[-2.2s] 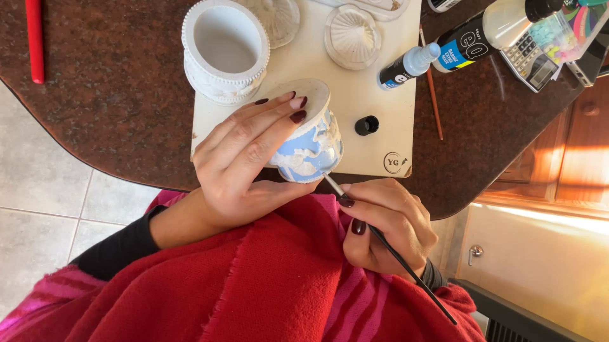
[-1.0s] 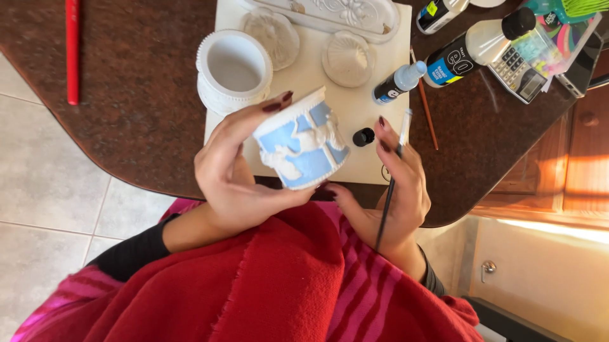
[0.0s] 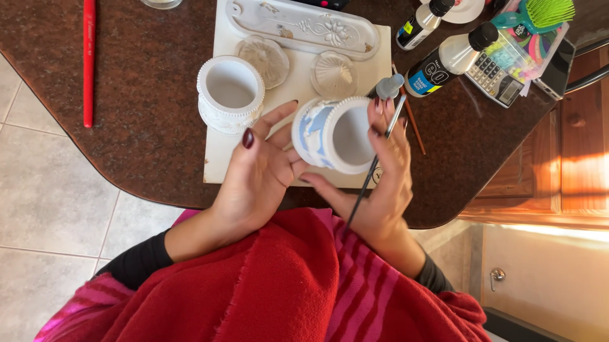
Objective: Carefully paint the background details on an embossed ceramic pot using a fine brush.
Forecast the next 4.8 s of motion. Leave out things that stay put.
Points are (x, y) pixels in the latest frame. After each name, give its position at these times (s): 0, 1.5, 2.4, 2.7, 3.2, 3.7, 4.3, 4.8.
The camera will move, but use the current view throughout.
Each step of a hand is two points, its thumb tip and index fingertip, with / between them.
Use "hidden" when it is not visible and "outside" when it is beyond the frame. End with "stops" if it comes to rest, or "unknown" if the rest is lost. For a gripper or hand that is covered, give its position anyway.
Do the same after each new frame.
blue and white embossed ceramic pot: (335, 135) (333, 141) (331, 137) (331, 137) (330, 136) (332, 137) (340, 144) (342, 145)
fine black-handled paintbrush: (374, 166) (485, 215) (393, 231) (391, 226) (393, 222) (391, 228) (440, 187) (458, 179)
left hand: (250, 133)/(296, 105) (334, 168)/(329, 121) (336, 166)/(329, 121) (336, 165)/(328, 121) (333, 163)/(329, 121) (336, 169)/(330, 122) (341, 175)/(335, 136) (344, 175)/(336, 136)
right hand: (307, 170)/(372, 133) (458, 191)/(447, 177) (364, 181)/(370, 185) (364, 183)/(372, 187) (368, 180)/(375, 183) (358, 180)/(366, 182) (394, 169)/(437, 175) (420, 162)/(458, 169)

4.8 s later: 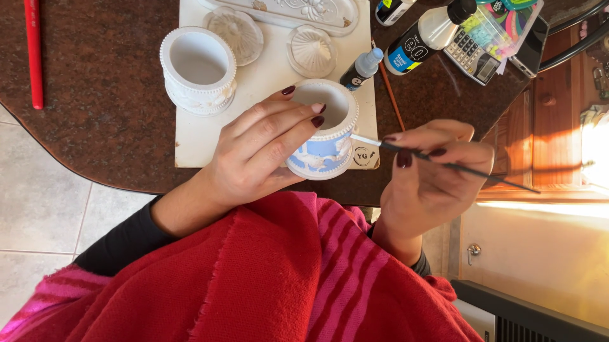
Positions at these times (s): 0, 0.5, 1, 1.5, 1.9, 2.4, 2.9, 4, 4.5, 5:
blue and white embossed ceramic pot: (321, 131) (323, 131) (326, 165) (324, 195) (324, 196) (324, 197) (325, 199) (325, 201) (325, 194) (320, 170)
fine black-handled paintbrush: (443, 163) (438, 172) (460, 151) (509, 109) (505, 110) (505, 134) (480, 263) (464, 263) (473, 265) (439, 255)
left hand: (324, 163)/(314, 121) (325, 161)/(315, 122) (320, 198)/(311, 125) (314, 232)/(322, 143) (311, 235)/(320, 146) (312, 236)/(321, 146) (311, 240)/(318, 149) (312, 241)/(317, 150) (317, 236)/(311, 150) (325, 214)/(297, 153)
right hand: (404, 147)/(443, 152) (395, 152)/(432, 166) (472, 159)/(469, 149) (459, 149)/(439, 138) (445, 151)/(433, 130) (448, 171)/(441, 145) (441, 226)/(483, 242) (436, 255)/(461, 234) (459, 270)/(482, 252) (414, 242)/(436, 222)

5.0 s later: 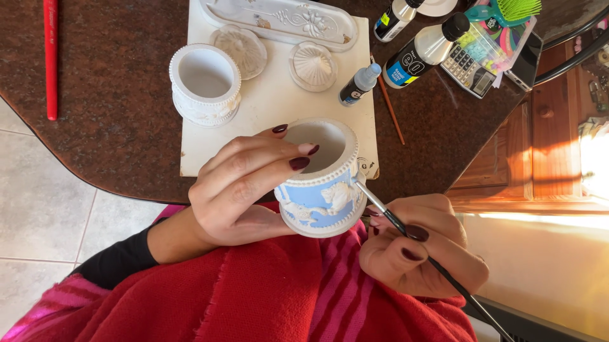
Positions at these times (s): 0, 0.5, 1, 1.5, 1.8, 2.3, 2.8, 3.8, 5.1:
blue and white embossed ceramic pot: (320, 180) (318, 178) (318, 178) (319, 174) (316, 171) (314, 166) (297, 155) (287, 153) (287, 153)
fine black-handled paintbrush: (434, 263) (431, 256) (428, 255) (415, 260) (407, 259) (391, 264) (389, 247) (365, 210) (353, 218)
left hand: (324, 222)/(298, 163) (328, 220)/(297, 158) (329, 219)/(297, 157) (326, 217)/(299, 155) (328, 214)/(297, 153) (329, 206)/(296, 150) (316, 187)/(294, 135) (299, 182)/(281, 121) (301, 180)/(284, 122)
right hand: (409, 250)/(431, 231) (403, 241)/(425, 225) (395, 242)/(414, 227) (385, 247)/(405, 228) (376, 243)/(397, 226) (355, 229)/(383, 227) (359, 220)/(373, 207) (347, 179)/(349, 169) (331, 183)/(332, 177)

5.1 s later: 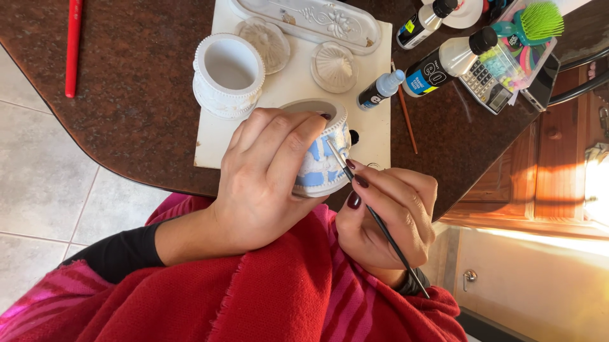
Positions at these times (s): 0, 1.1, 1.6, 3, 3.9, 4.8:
fine black-handled paintbrush: (378, 219) (385, 222) (398, 221) (412, 237) (466, 91) (498, 185)
left hand: (325, 177)/(321, 117) (326, 172)/(323, 115) (327, 177)/(326, 119) (319, 173)/(326, 121) (321, 185)/(332, 134) (328, 190)/(313, 125)
right hand: (357, 182)/(360, 176) (364, 183)/(367, 177) (372, 184)/(376, 178) (375, 194)/(381, 192) (377, 141)/(366, 136) (510, 196)/(494, 183)

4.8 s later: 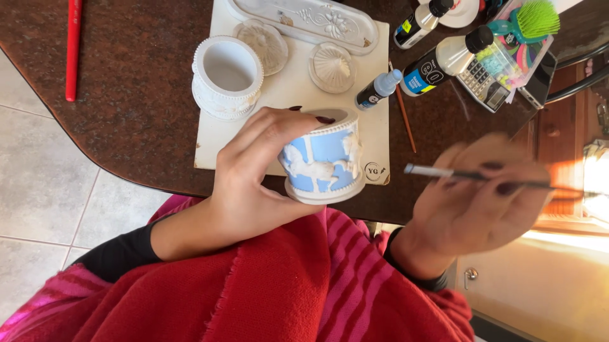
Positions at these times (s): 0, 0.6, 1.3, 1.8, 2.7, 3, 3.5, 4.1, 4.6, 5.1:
blue and white embossed ceramic pot: (322, 159) (317, 151) (322, 158) (327, 161) (321, 152) (322, 152) (324, 152) (324, 151) (331, 167) (332, 173)
fine black-handled paintbrush: (500, 181) (440, 247) (438, 264) (420, 272) (446, 252) (442, 247) (445, 245) (446, 247) (469, 249) (445, 246)
left hand: (330, 187)/(314, 123) (325, 185)/(312, 122) (337, 198)/(313, 134) (340, 203)/(318, 142) (335, 186)/(313, 161) (335, 184)/(316, 162) (338, 185)/(316, 163) (339, 184)/(318, 161) (339, 209)/(317, 138) (332, 212)/(323, 139)
right hand: (512, 193)/(495, 181) (409, 223)/(418, 218) (405, 232)/(424, 231) (375, 240)/(401, 241) (406, 214)/(423, 221) (399, 208)/(416, 213) (400, 206)/(416, 211) (404, 210)/(419, 215) (436, 225)/(450, 220) (410, 227)/(432, 223)

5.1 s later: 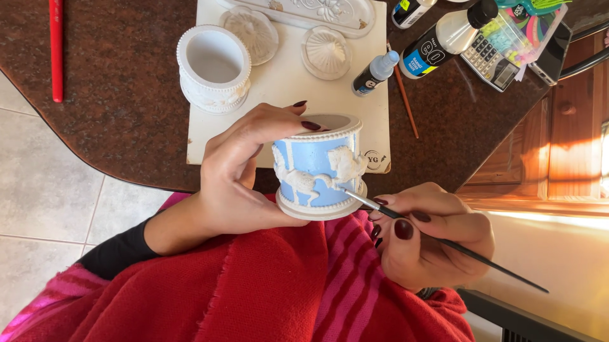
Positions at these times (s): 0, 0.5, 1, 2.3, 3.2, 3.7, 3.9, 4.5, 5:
fine black-handled paintbrush: (442, 239) (439, 236) (440, 238) (429, 269) (433, 264) (432, 269) (435, 270) (443, 267) (449, 272)
right hand: (404, 220)/(428, 215) (397, 210)/(419, 208) (397, 212)/(419, 209) (383, 232)/(420, 235) (383, 232)/(416, 232) (382, 238)/(417, 238) (387, 234)/(420, 236) (396, 229)/(430, 228) (385, 234)/(419, 234)

